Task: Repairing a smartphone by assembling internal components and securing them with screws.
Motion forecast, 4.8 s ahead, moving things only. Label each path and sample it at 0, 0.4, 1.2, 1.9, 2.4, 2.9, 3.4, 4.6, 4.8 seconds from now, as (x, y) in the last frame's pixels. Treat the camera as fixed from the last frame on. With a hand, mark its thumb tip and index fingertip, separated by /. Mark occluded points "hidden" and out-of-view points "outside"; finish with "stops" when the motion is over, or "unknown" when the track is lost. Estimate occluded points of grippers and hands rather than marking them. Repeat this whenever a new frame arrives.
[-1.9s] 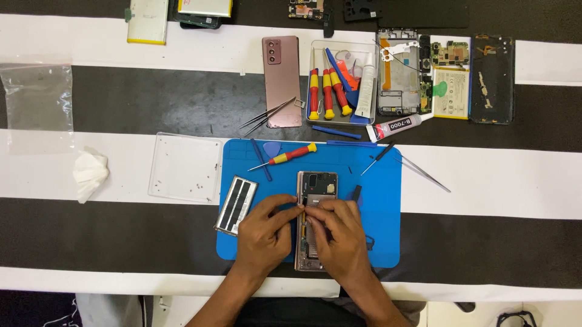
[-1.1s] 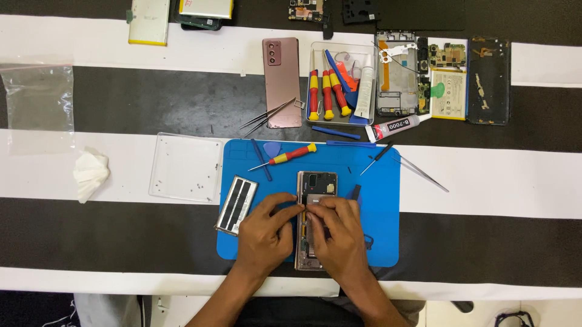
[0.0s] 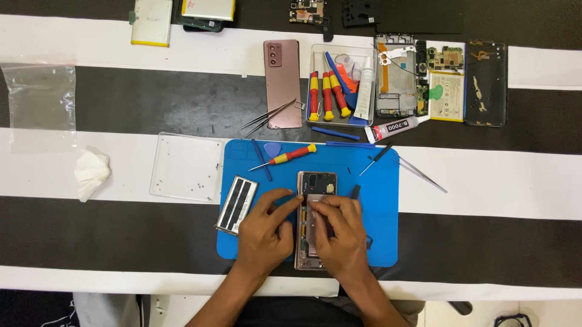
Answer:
left hand: (280, 216)/(299, 198) (284, 215)/(302, 202) (276, 214)/(296, 196) (282, 215)/(297, 204) (286, 217)/(303, 206) (292, 218)/(305, 208) (285, 216)/(300, 204) (275, 211)/(290, 194) (276, 210)/(291, 195)
right hand: (315, 212)/(313, 201) (316, 212)/(312, 201) (316, 212)/(312, 203) (362, 222)/(360, 213) (353, 223)/(353, 213) (352, 223)/(353, 212) (352, 224)/(351, 213) (375, 234)/(375, 221) (384, 224)/(382, 214)

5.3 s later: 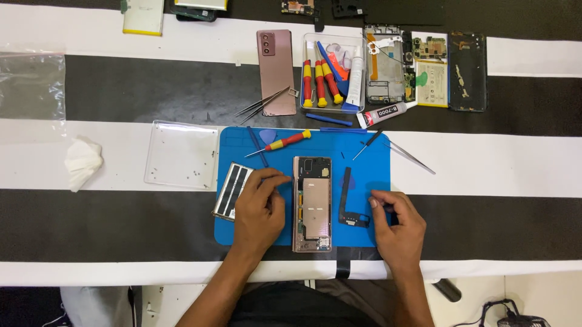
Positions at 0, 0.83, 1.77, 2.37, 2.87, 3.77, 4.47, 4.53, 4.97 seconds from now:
right hand: (374, 201)/(372, 192) (372, 200)/(370, 192) (374, 199)/(373, 191) (372, 198)/(371, 189) (365, 207)/(365, 192) (305, 201)/(313, 210) (306, 196)/(311, 205) (307, 192)/(311, 202) (303, 190)/(309, 197)

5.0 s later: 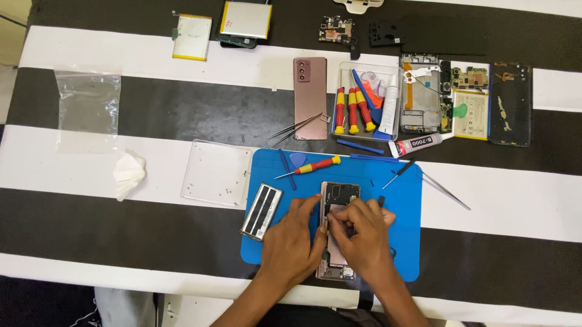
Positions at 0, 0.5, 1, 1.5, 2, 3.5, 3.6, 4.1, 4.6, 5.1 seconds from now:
black L-shaped speaker assembly: (381, 200) (381, 200) (381, 200) (381, 200) (381, 200) (378, 243) (367, 252) (328, 260) stops
left hand: (325, 224)/(319, 197) (320, 223)/(314, 197) (315, 224)/(319, 206) (313, 223)/(312, 196) stops
right hand: (331, 217)/(336, 224) (376, 226)/(372, 220) (398, 229)/(395, 224) (396, 231)/(411, 213) (393, 231)/(404, 215) (378, 267)/(382, 243) (369, 277)/(372, 251) (338, 282)/(334, 257) (338, 284)/(335, 265) (339, 284)/(334, 267)

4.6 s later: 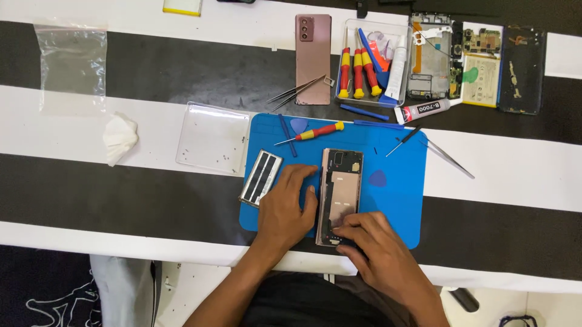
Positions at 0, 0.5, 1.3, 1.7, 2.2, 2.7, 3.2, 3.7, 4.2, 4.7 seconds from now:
left hand: (311, 188)/(315, 167) (311, 188)/(316, 167) (332, 199)/(321, 165) (331, 199)/(321, 166) (329, 200)/(324, 165) (328, 200)/(324, 165) (327, 200)/(323, 165) (330, 199)/(324, 166) (328, 203)/(325, 167) (327, 204)/(325, 167)
right hand: (339, 249)/(335, 231) (339, 249)/(335, 233) (337, 250)/(332, 233) (337, 251)/(331, 233) (337, 183)/(337, 181) (329, 182)/(336, 182) (335, 183)/(335, 183) (345, 185)/(343, 181) (332, 185)/(334, 184) (329, 187)/(332, 186)

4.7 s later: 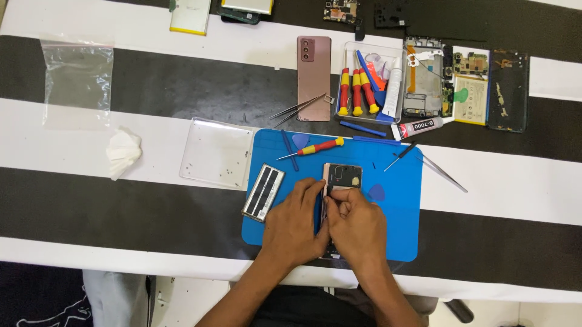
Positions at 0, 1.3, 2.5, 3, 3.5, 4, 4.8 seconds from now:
small black connector cover: hidden hidden (342, 191) (326, 190) stops
left hand: (327, 219)/(326, 183) (330, 218)/(332, 185) (303, 198)/(304, 193) (315, 207)/(320, 196) (315, 208)/(325, 194) (315, 211)/(327, 191) (314, 213)/(327, 193)
right hand: (329, 202)/(332, 200) (363, 202)/(358, 195) (351, 191)/(343, 186) (335, 193)/(327, 190) (337, 198)/(335, 191) (334, 201)/(336, 192) (333, 202)/(336, 193)

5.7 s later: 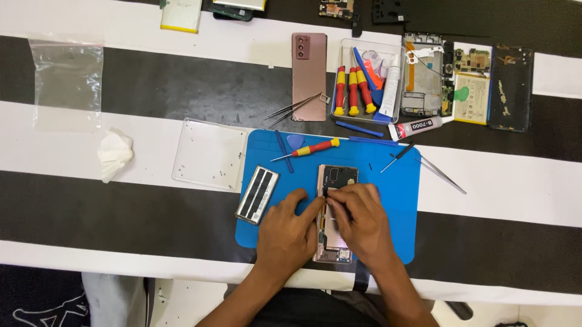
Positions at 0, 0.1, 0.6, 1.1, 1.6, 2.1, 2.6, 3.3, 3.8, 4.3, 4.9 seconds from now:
small black connector cover: (325, 194) (325, 196) (326, 194) (325, 194) (325, 193) (323, 194) (322, 204) (319, 205) (294, 196) (296, 194) (333, 212)
left hand: (309, 218)/(321, 198) (309, 218)/(322, 198) (307, 217)/(319, 195) (307, 217)/(317, 193) (310, 217)/(317, 193) (310, 215)/(318, 195) (315, 211)/(319, 199) (316, 212)/(316, 209) (294, 211)/(298, 204) (295, 198)/(293, 189) (328, 215)/(329, 214)
right hand: (329, 203)/(329, 192) (329, 203)/(329, 192) (329, 203)/(330, 192) (329, 204)/(331, 192) (329, 205)/(330, 193) (327, 202)/(332, 201) (325, 212)/(332, 207) (325, 214)/(324, 203) (333, 214)/(332, 204) (345, 212)/(345, 204) (334, 221)/(339, 213)

